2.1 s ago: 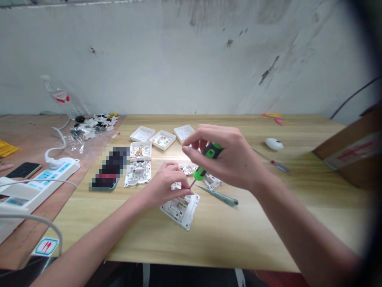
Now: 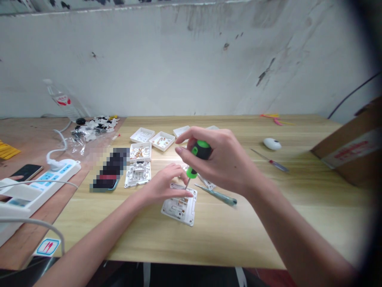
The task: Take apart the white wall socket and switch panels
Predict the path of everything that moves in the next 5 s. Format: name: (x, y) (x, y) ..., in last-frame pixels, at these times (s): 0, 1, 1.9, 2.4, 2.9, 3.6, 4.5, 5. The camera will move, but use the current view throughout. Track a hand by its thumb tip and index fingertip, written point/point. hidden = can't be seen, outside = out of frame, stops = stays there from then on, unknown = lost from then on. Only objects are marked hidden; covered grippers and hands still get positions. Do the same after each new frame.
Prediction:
green and black screwdriver: (196, 161) (197, 159) (211, 153) (227, 144) (233, 146) (220, 190) (201, 159) (197, 133)
white wall socket panel: (180, 205) (181, 203) (181, 203) (180, 203) (180, 203) (183, 206) (179, 163) (167, 128)
left hand: (192, 193)/(188, 187) (191, 191)/(187, 190) (186, 189)/(182, 189) (174, 160)/(175, 161) (164, 151)/(167, 147) (179, 203)/(179, 196) (176, 159)/(175, 156) (157, 156)/(159, 148)
right hand: (181, 147)/(178, 147) (181, 146)/(178, 142) (202, 134)/(200, 131) (223, 124)/(223, 121) (230, 128)/(231, 125) (205, 191)/(203, 190) (185, 176)/(185, 152) (174, 137)/(171, 118)

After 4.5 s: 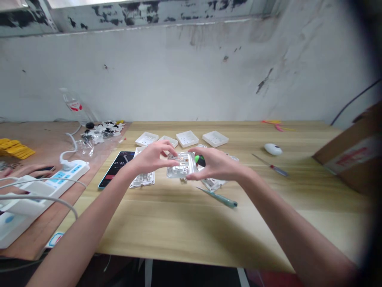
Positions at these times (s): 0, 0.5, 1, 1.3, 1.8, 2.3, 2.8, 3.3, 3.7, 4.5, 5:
green and black screwdriver: (202, 162) (198, 138) (192, 138) (183, 137) (204, 164) (207, 157) (206, 150) (239, 179) (252, 174) (256, 175) (256, 175)
white wall socket panel: (181, 166) (171, 133) (166, 133) (170, 130) (184, 163) (180, 160) (177, 160) (166, 187) (171, 188) (173, 194) (174, 195)
slim teal tester screwdriver: (220, 199) (220, 199) (220, 199) (220, 199) (220, 199) (220, 199) (220, 199) (220, 199) (220, 199) (211, 202) (190, 188)
left hand: (179, 162)/(178, 158) (161, 159)/(162, 152) (161, 164)/(162, 155) (160, 163)/(161, 154) (179, 176)/(182, 149) (174, 173)/(177, 150) (170, 170)/(172, 155) (164, 175)/(162, 182) (173, 177)/(171, 179) (177, 181)/(179, 182) (177, 181)/(179, 182)
right hand: (187, 177)/(187, 155) (177, 142)/(175, 124) (179, 136)/(165, 124) (180, 139)/(175, 119) (193, 175)/(186, 147) (190, 161)/(185, 148) (188, 152)/(186, 147) (231, 181)/(225, 169) (241, 170)/(240, 160) (208, 201)/(201, 196) (197, 189)/(198, 197)

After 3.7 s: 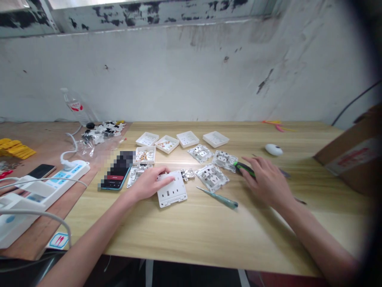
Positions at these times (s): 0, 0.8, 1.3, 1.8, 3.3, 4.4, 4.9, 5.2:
slim teal tester screwdriver: (220, 199) (212, 203) (191, 189) hidden (222, 206) (203, 200) (198, 192) (187, 188)
left hand: (174, 178)/(171, 179) (178, 182)/(180, 182) (178, 182)/(180, 182) (177, 182)/(176, 187) (166, 190)/(168, 182) (179, 178)/(176, 176) stops
right hand: (242, 170)/(241, 161) (209, 202)/(202, 197) (198, 190)/(199, 198) (185, 191)/(185, 204) (221, 208)/(209, 199) (199, 196)/(192, 198) (195, 189)/(202, 201) (199, 192)/(202, 202)

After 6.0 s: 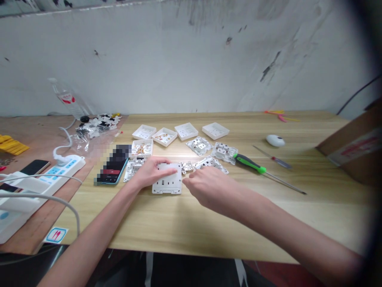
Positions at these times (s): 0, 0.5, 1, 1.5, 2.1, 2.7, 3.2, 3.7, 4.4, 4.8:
slim teal tester screwdriver: (184, 181) (195, 183) (207, 186) (200, 192) (185, 185) (184, 186) (184, 186) (183, 185) (196, 186) (203, 186)
right hand: (197, 185)/(196, 193) (189, 180)/(192, 192) (200, 184)/(191, 185) (195, 188)/(188, 189) (197, 196)/(189, 195) (199, 200)/(186, 189) (200, 198)/(187, 189) (199, 196)/(186, 189) (193, 183)/(191, 193) (216, 200)/(205, 188)

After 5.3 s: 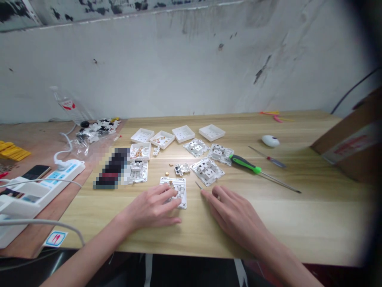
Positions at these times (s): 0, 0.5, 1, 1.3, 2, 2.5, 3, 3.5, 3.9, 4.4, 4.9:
green and black screwdriver: (252, 168) (252, 168) (252, 168) (252, 168) (252, 168) (252, 168) (252, 168) (260, 158) (258, 162) (233, 156) (184, 168)
white wall socket panel: (173, 192) (171, 181) (170, 182) (168, 191) (170, 191) (171, 207) stops
slim teal tester screwdriver: (202, 191) (203, 190) hidden hidden hidden hidden (213, 201) stops
small brass terminal: (167, 174) (167, 174) (167, 174) (167, 174) (167, 174) (168, 173) (169, 175) (165, 171) (160, 197) stops
left hand: (180, 218)/(180, 203) (174, 195)/(176, 196) (161, 180)/(167, 178) (164, 143)/(166, 144) (167, 172)/(168, 168) (169, 174)/(170, 173) (168, 175)/(168, 176) (167, 174)/(167, 175) (163, 198)/(161, 198) (162, 203)/(163, 200) (161, 201)/(163, 201)
right hand: (213, 203)/(203, 195) (209, 199)/(203, 195) (183, 197)/(179, 188) (184, 204)/(176, 199) (174, 208)/(175, 175) (177, 230)/(180, 189) (257, 174)/(256, 164) (250, 159)/(253, 153) (251, 158)/(252, 148) (222, 159)/(231, 141) (181, 167)/(193, 152)

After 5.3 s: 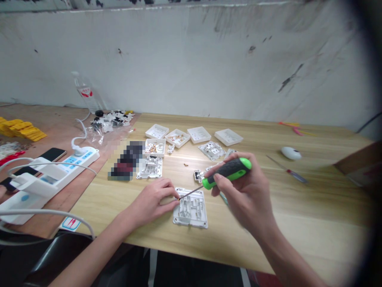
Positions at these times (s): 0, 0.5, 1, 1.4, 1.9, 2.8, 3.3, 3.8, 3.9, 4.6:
green and black screwdriver: (219, 176) (191, 175) (193, 173) (196, 170) (190, 164) (193, 168) (192, 169) (190, 169) (188, 170) (195, 166)
left hand: (179, 202)/(180, 201) (179, 202)/(179, 198) (177, 199)/(179, 201) (178, 200)/(179, 201) (178, 201)/(179, 200) (184, 196)/(184, 194) (184, 195)/(184, 195) (180, 195)/(179, 195) (181, 195)/(177, 193) (178, 196)/(178, 193)
right hand: (214, 172)/(228, 163) (183, 173)/(196, 176) (194, 178)/(195, 181) (194, 165)/(199, 170) (184, 171)/(173, 168) (176, 165)/(172, 164) (179, 161)/(172, 165) (174, 163)/(167, 164) (172, 164)/(166, 165) (180, 161)/(175, 164)

